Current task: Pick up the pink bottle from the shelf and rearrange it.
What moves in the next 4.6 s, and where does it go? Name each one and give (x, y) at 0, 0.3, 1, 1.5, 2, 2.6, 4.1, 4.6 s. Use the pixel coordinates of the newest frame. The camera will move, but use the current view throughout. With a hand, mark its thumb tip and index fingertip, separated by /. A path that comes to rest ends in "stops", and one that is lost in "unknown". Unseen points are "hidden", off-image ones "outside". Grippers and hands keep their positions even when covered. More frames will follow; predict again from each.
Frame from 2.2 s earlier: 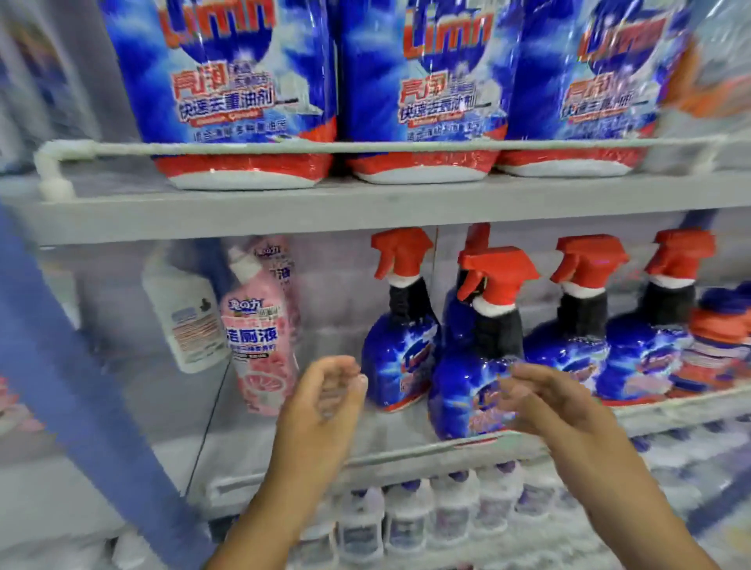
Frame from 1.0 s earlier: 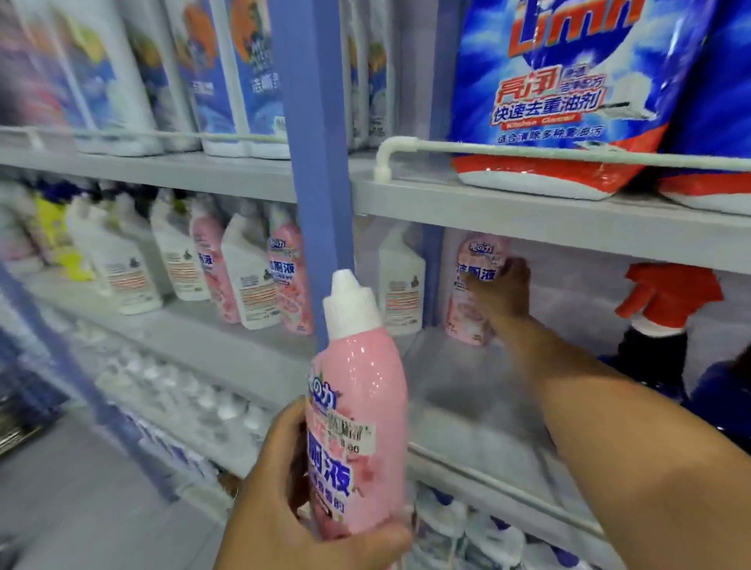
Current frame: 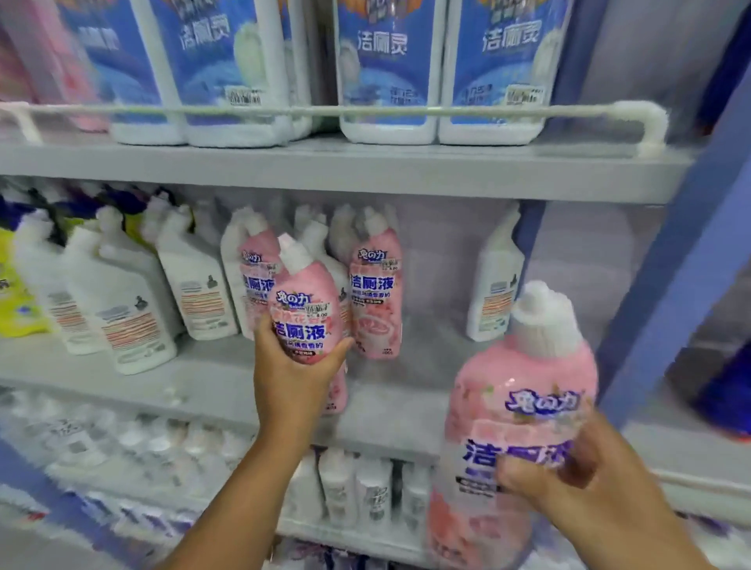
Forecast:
pink toilet cleaner bottle: (307, 329) (327, 320) (352, 313) (304, 309) stops
pink toilet cleaner bottle: (516, 435) (424, 326) (430, 288) stops
blue spray bottle with red trigger: outside outside outside outside outside outside (739, 345) (739, 345)
left hand: (353, 342)/(291, 311) (338, 350)/(288, 306) (341, 374)/(313, 346) (523, 430)/(492, 397) outside outside outside outside
right hand: (526, 518)/(503, 399) (403, 325)/(422, 304) (412, 310)/(425, 301) (601, 500)/(572, 458) outside outside outside outside

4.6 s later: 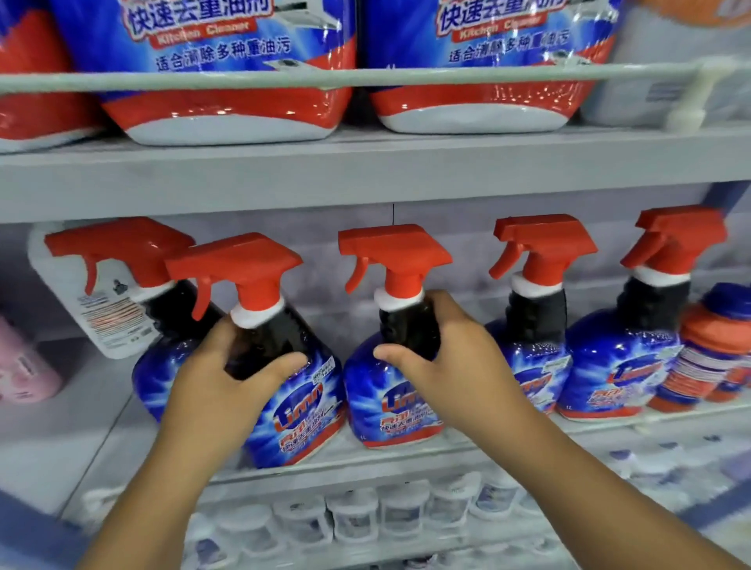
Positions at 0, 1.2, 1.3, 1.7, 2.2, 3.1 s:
blue spray bottle with red trigger: (170, 341) (170, 341) (170, 341) (170, 341) (185, 347) (153, 379)
blue spray bottle with red trigger: (276, 367) (286, 362) (286, 362) (284, 361) (287, 362) (297, 361)
blue spray bottle with red trigger: (532, 331) (519, 343) stops
left hand: (302, 356)/(275, 319) (298, 351)/(288, 325) (300, 352)/(287, 322) (294, 352)/(293, 321) (203, 315)/(162, 300) (168, 349)/(150, 326)
right hand: (378, 349)/(407, 313) (552, 307)/(555, 282) (523, 320)/(522, 283) (521, 324)/(525, 288) (515, 367)/(499, 355) (253, 358)/(286, 321)

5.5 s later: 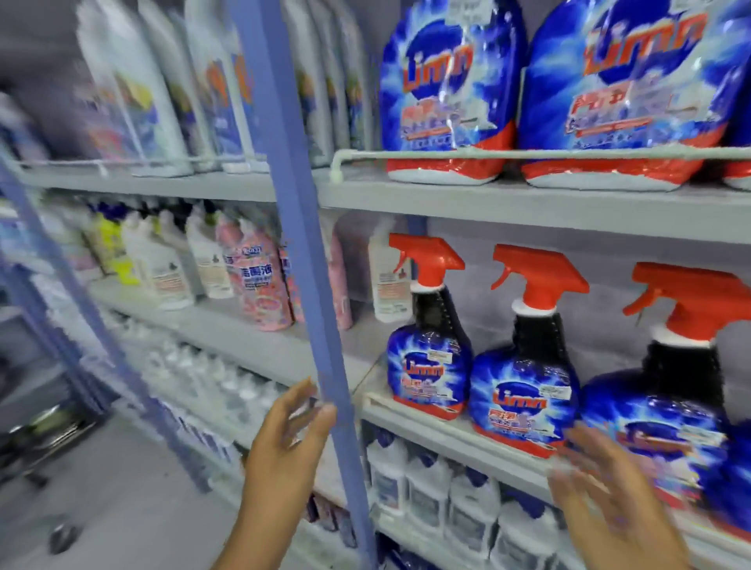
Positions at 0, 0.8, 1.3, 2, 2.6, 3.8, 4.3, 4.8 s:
pink toilet cleaner bottle: (261, 280) (261, 280) (261, 280) (253, 270) (332, 283) (312, 234) stops
pink toilet cleaner bottle: (231, 259) (231, 259) (231, 259) (216, 255) (215, 251) (209, 258) (263, 264) (236, 235)
white angled-neck cleaner bottle: hidden (245, 256) (245, 256) (245, 256) (245, 256) (247, 255) (239, 281) (240, 273)
white angled-neck cleaner bottle: hidden hidden hidden hidden hidden (263, 224) (263, 224) (258, 241)
left hand: (328, 405)/(315, 382) (69, 392)/(107, 391) (152, 324)/(156, 321) (227, 273)/(220, 255) (233, 271)/(240, 255) (236, 293)/(241, 271) (296, 301)/(296, 280) (261, 245)/(259, 240)
right hand: (613, 395)/(649, 354) (228, 415)/(233, 397) (249, 321)/(252, 306) (232, 287)/(268, 267) (319, 298)/(343, 282) (266, 279)/(279, 276) (291, 330)/(296, 316) (296, 325)/(300, 310)

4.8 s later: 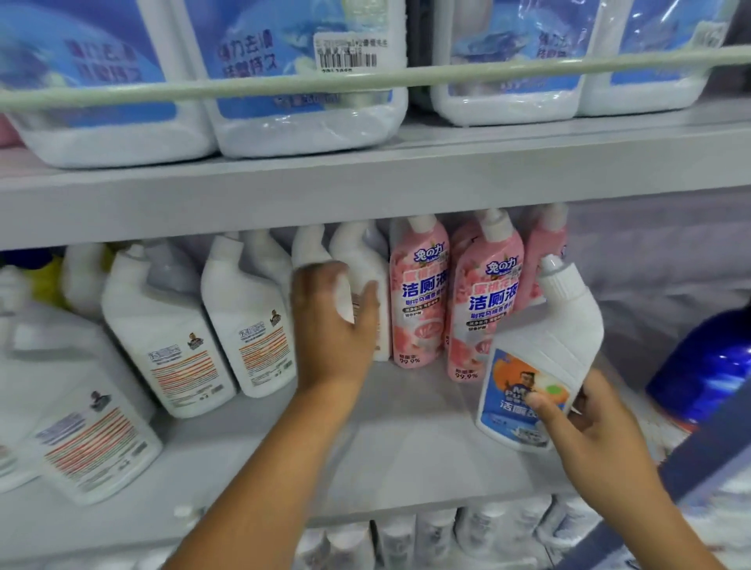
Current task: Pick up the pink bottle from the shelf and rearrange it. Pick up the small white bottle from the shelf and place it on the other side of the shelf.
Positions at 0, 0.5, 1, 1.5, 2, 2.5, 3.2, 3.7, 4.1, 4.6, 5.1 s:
white angled-neck cleaner bottle: (542, 358) (498, 333) (498, 333) (498, 333) (498, 333) (498, 333) (498, 333) (498, 333) (498, 333) (498, 333) hidden
white angled-neck cleaner bottle: (317, 276) (327, 300) (217, 377) (222, 369) (210, 354) (166, 325) stops
white angled-neck cleaner bottle: (366, 280) (366, 280) (340, 296) (332, 316) (428, 329) (407, 318) (407, 318) (407, 318) (407, 318) (407, 318) hidden
small white bottle with blue label: hidden hidden (308, 282) (308, 282) (308, 282) (310, 256) (280, 368) (234, 421) (231, 419) (248, 432) outside
small white bottle with blue label: hidden hidden hidden (362, 276) (362, 276) (362, 276) (360, 279) (359, 278) (372, 347) (385, 378) (185, 543)
left hand: (370, 283)/(346, 273) (359, 305)/(301, 240) (266, 380)/(181, 296) (274, 400)/(209, 340) (268, 380)/(194, 338) (337, 231)/(304, 225) (266, 310)/(262, 296) (231, 360)/(220, 339) (245, 390)/(221, 341) (288, 459)/(238, 409) outside
right hand: (530, 398)/(538, 371) (497, 399)/(506, 387) (323, 266)/(354, 232) (334, 310)/(354, 272) (438, 333)/(460, 286) (408, 404)/(415, 364) (337, 252)/(357, 241) (340, 230)/(362, 229) (362, 301)/(361, 295) (358, 428)/(373, 366) outside

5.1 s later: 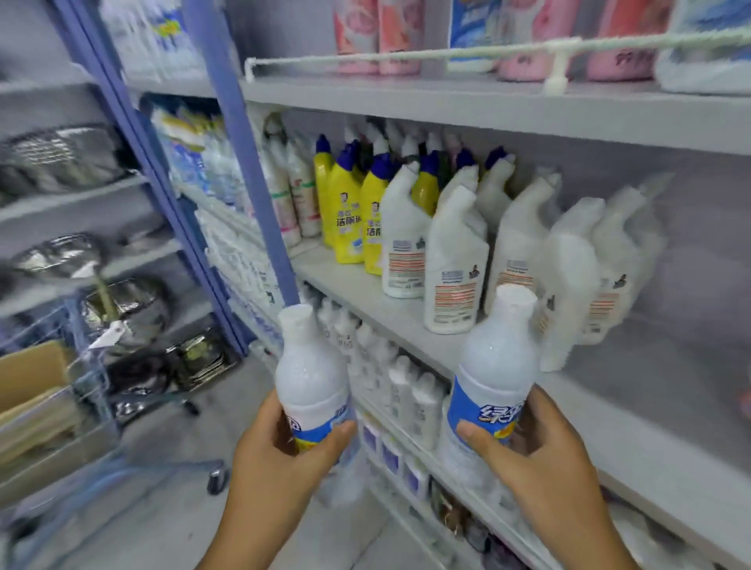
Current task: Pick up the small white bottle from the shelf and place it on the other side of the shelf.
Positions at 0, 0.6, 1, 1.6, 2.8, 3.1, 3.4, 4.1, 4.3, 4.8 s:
small white bottle with blue label: (317, 402) (125, 275) (118, 170) (120, 67) (194, 18) (190, 19) stops
small white bottle with blue label: (493, 388) (241, 272) (198, 165) (173, 96) outside (230, 14) (227, 18) (237, 21) (231, 20) (219, 21)
left hand: (349, 432)/(319, 379) (116, 277)/(102, 244) (116, 166)/(104, 144) (116, 75)/(108, 52) (192, 6)/outside outside outside outside outside outside
right hand: (460, 438)/(484, 378) (183, 296)/(201, 256) (129, 180)/(164, 146) (112, 117)/(123, 76) outside (197, 11)/(212, 11) (192, 16)/(211, 17) outside outside outside

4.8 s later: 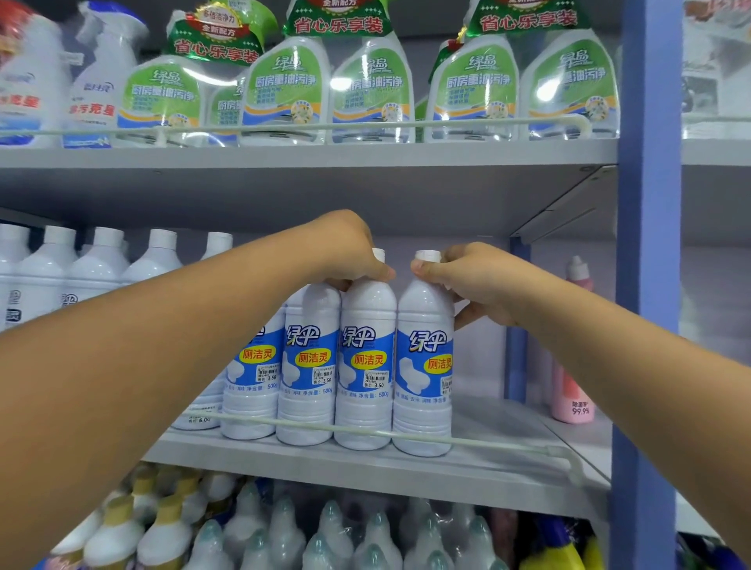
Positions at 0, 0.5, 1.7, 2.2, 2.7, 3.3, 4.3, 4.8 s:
small white bottle with blue label: (366, 353) (366, 354) (432, 382) hidden hidden hidden hidden hidden
right hand: (409, 265)/(422, 274) (411, 266)/(421, 274) outside outside outside outside outside outside

